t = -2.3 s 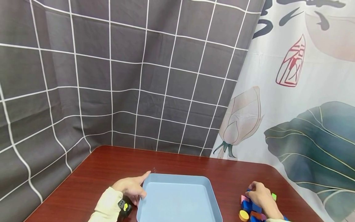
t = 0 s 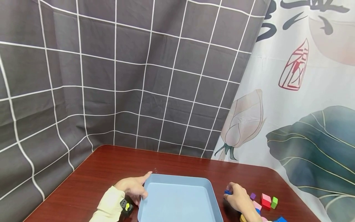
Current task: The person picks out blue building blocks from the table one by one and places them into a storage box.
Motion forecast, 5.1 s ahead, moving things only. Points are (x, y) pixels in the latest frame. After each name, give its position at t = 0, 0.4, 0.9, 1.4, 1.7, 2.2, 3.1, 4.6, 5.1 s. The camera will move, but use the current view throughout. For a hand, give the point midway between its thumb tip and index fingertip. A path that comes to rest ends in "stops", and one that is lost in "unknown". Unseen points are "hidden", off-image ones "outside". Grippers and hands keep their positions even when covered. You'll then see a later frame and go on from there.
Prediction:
blue cube block: (229, 193) (224, 193) (221, 191) (220, 191) (219, 190) (216, 190) (200, 200) (185, 214) (185, 214)
right hand: (229, 195) (225, 195) (221, 193) (219, 192) (219, 192) (215, 192) (198, 202) (184, 217) (184, 217)

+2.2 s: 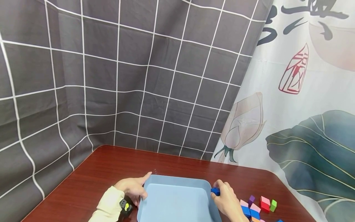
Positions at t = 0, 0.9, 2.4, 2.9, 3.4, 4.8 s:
blue cube block: (215, 192) (199, 201) (184, 215) (184, 215) (184, 215) (188, 218)
right hand: (215, 193) (198, 203) (183, 218) (184, 218) (184, 219) (216, 196)

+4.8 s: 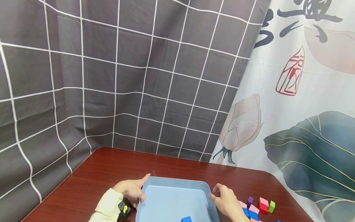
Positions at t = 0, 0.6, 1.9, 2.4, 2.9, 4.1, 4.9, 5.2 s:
blue cube block: (245, 212) (245, 212) hidden hidden hidden (232, 208) (229, 207) (226, 207)
pink block: (243, 205) (243, 205) (243, 205) (243, 205) (239, 204) (231, 205) hidden hidden
right hand: (214, 197) (233, 201) (244, 213) (243, 213) (240, 213) (232, 212) (227, 209) (224, 209)

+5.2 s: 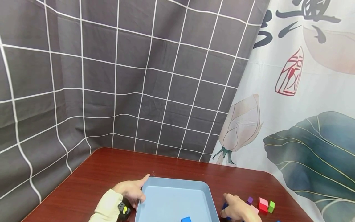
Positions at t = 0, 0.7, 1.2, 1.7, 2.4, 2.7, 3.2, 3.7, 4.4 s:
blue cube block: (225, 207) (221, 205) (221, 202) (219, 201) (211, 201) (209, 202) (204, 205) (202, 209) (200, 214)
right hand: (224, 209) (219, 209) (219, 207) (217, 206) (209, 205) (207, 206) (203, 211) (201, 215) (200, 221)

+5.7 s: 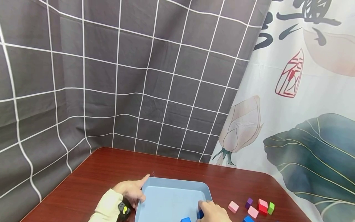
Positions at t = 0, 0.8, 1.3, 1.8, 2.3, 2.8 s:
right hand: (200, 221) (205, 209) (214, 206) (222, 207) (235, 205) (245, 209)

